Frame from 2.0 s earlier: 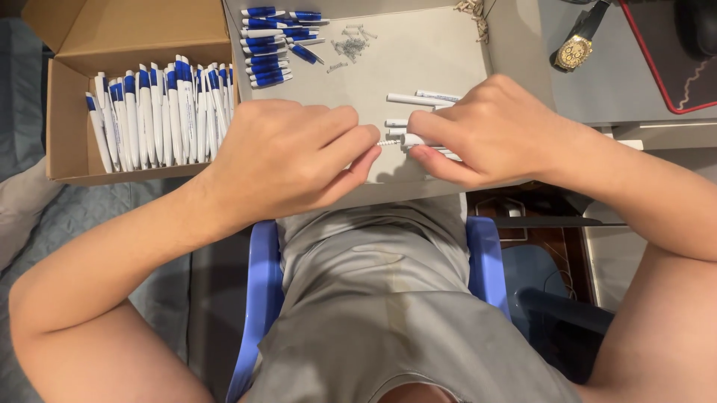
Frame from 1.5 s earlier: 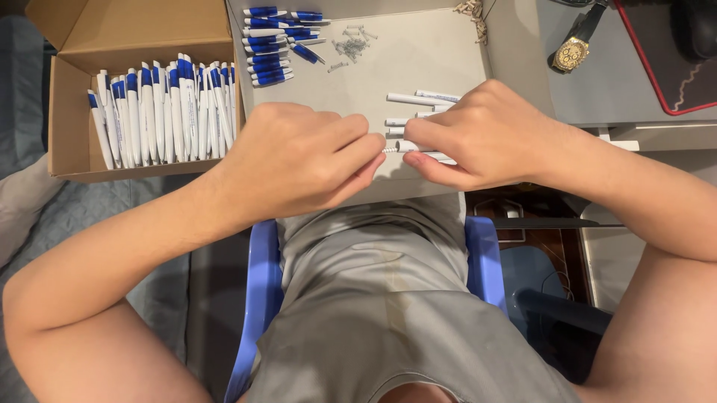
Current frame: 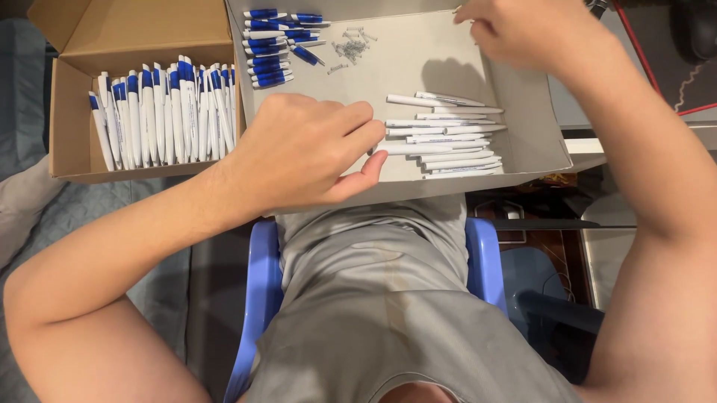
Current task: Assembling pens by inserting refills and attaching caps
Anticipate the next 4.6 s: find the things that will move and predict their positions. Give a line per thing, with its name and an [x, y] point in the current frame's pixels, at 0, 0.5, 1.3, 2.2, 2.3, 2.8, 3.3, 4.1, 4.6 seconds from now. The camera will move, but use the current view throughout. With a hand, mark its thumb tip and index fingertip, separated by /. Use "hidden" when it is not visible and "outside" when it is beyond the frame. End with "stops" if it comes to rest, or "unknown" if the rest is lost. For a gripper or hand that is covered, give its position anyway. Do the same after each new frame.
white pen barrel: [412, 149] [401, 140] [393, 147] [385, 142] [384, 142] [380, 140] [377, 147] stops
small beige pen clicker piece: hidden hidden hidden [416, 80] [408, 102] [391, 130] [385, 145] stops
left hand: [381, 149]/[349, 146] [379, 141]/[345, 138] [380, 143]/[344, 144] [340, 132]/[348, 140] [351, 133]/[351, 139] [371, 135]/[356, 138] [385, 155]/[375, 153] [388, 156]/[378, 154] [388, 155]/[372, 154]
right hand: [486, 20]/[464, 16] [484, 30]/[484, 37] [494, 36]/[492, 39] [426, 87]/[433, 80] [415, 102]/[421, 97] [413, 139]/[408, 138] [399, 147]/[397, 151] stops

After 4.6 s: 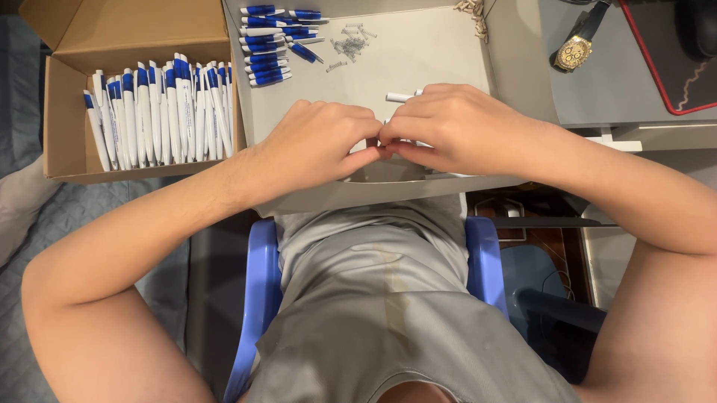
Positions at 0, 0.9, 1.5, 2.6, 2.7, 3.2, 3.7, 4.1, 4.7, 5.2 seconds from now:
white pen barrel: [375, 144] [374, 144] [374, 144] [380, 146] [380, 146] [377, 146] [375, 146] [377, 149] [376, 156] [424, 135]
left hand: [386, 151]/[369, 150] [384, 151]/[367, 151] [384, 152]/[367, 151] [339, 119]/[344, 118] [324, 114]/[337, 96] [266, 59]/[278, 63] [268, 49]/[282, 55] [276, 47]/[285, 56] [285, 42]/[284, 42] [314, 45]/[297, 30]
right hand: [395, 142]/[390, 146] [391, 137]/[388, 138] [389, 138]/[388, 140] [389, 130]/[392, 128] [388, 127]/[394, 127] [382, 135]/[390, 130] [379, 133]/[391, 131] [382, 140]/[392, 136] [388, 148]/[389, 143] [453, 102]/[460, 91]

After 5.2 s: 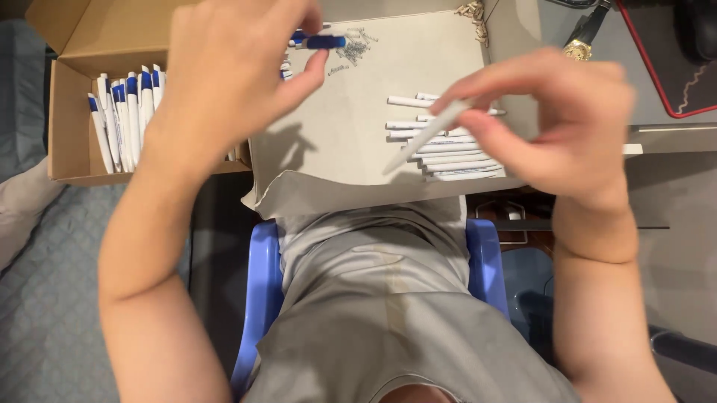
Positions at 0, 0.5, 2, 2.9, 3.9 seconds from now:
white pen barrel: [426, 135] [500, 162] [429, 177] [444, 174] [447, 178]
blue pen cap with white clip: [322, 41] [346, 145] [400, 175] [391, 175] [392, 185]
left hand: [317, 46]/[301, 31] [344, 144]/[336, 134] [386, 170]/[402, 166] [392, 176]/[402, 160] [396, 182]/[395, 170]
right hand: [455, 103]/[461, 92] [521, 136]/[503, 124] [413, 179]/[414, 170] [408, 179]/[419, 163] [421, 177]/[425, 171]

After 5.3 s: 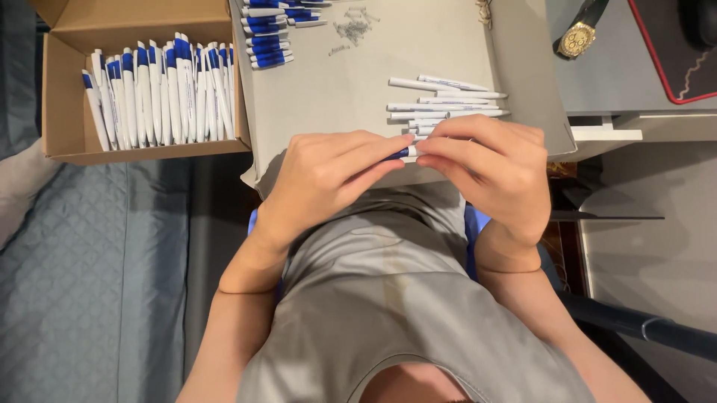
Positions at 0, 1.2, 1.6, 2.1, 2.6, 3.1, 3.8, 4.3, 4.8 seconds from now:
white pen barrel: [443, 150] [430, 133] [426, 140] [427, 142] [422, 146] [426, 159] [417, 141] [420, 145] [420, 150]
blue pen cap with white clip: [394, 153] [347, 136] [350, 149] [352, 151] [350, 155] [354, 162] [336, 148] [340, 151] [343, 157]
left hand: [399, 163]/[409, 143] [367, 137]/[368, 132] [371, 159]/[378, 137] [373, 161]/[383, 139] [375, 159]/[390, 142] [393, 169]/[400, 147] [375, 149]/[374, 142] [378, 150]/[386, 136] [390, 168]/[386, 144]
right hand: [417, 149]/[422, 147] [465, 133]/[468, 126] [470, 134]/[466, 129] [477, 126]/[461, 142] [477, 129]/[473, 164] [492, 134]/[491, 186] [449, 147]/[462, 133] [449, 143]/[452, 132] [458, 149]/[454, 149]

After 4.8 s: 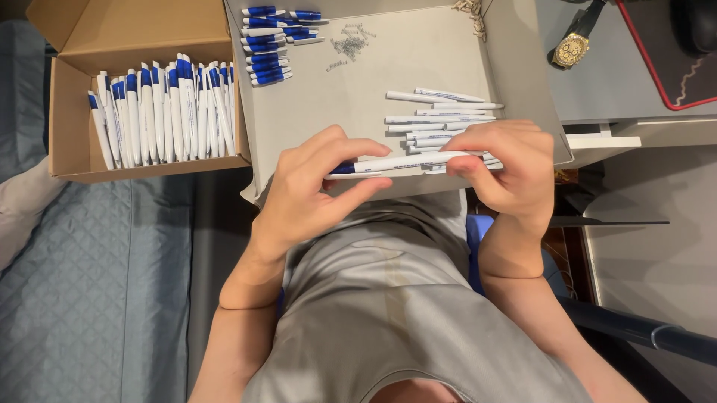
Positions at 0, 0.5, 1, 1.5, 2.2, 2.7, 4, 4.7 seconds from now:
white pen barrel: [417, 160] [412, 170] [414, 173] [415, 167] [416, 172] [417, 175] stops
blue pen cap with white clip: [341, 168] [340, 178] [341, 180] [337, 173] [341, 176] [341, 178] [347, 181] [349, 174]
left hand: [387, 178]/[382, 154] [388, 178]/[386, 163] [387, 180]/[390, 167] [381, 174]/[386, 161] [375, 169]/[381, 171] [388, 183]/[386, 169] [377, 177]/[383, 177] [376, 176]/[390, 158]
right hand: [454, 158]/[451, 158] [460, 161]/[461, 183] [467, 164]/[471, 183] [433, 165]/[440, 149] [439, 173]/[445, 170] [443, 176]/[452, 184] [447, 180]/[443, 172] [454, 173]/[459, 185]

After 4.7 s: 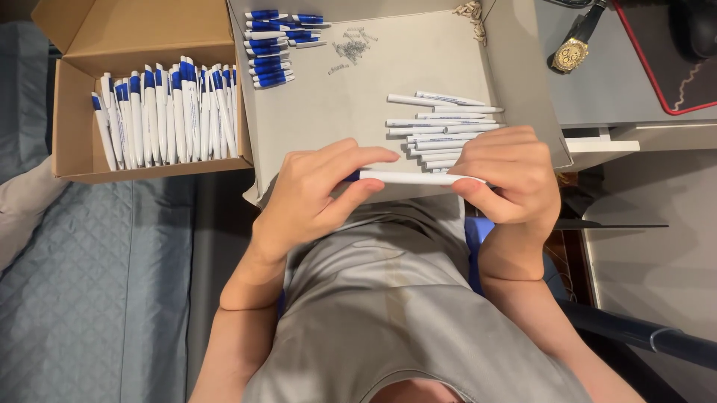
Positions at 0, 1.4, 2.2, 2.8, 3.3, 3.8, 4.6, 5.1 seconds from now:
white pen barrel: [423, 178] [442, 166] [438, 171] [437, 173] [434, 170] [411, 159] [178, 142] [82, 88]
blue pen cap with white clip: [351, 176] [365, 167] [355, 168] [356, 170] [353, 169] [326, 147] [66, 131] [31, 53]
left hand: [378, 178]/[392, 160] [355, 159]/[377, 138] [362, 165]/[365, 145] [363, 169]/[366, 148] [361, 170]/[355, 144] [320, 143]/[307, 135] [44, 136]/[43, 116] [47, 73]/[6, 41]
right hand: [456, 176]/[460, 187] [478, 170]/[457, 157] [470, 177]/[450, 163] [475, 182]/[458, 172] [467, 170]/[459, 173] [461, 163]/[447, 176] [456, 158]/[443, 166] [453, 156]/[443, 165]

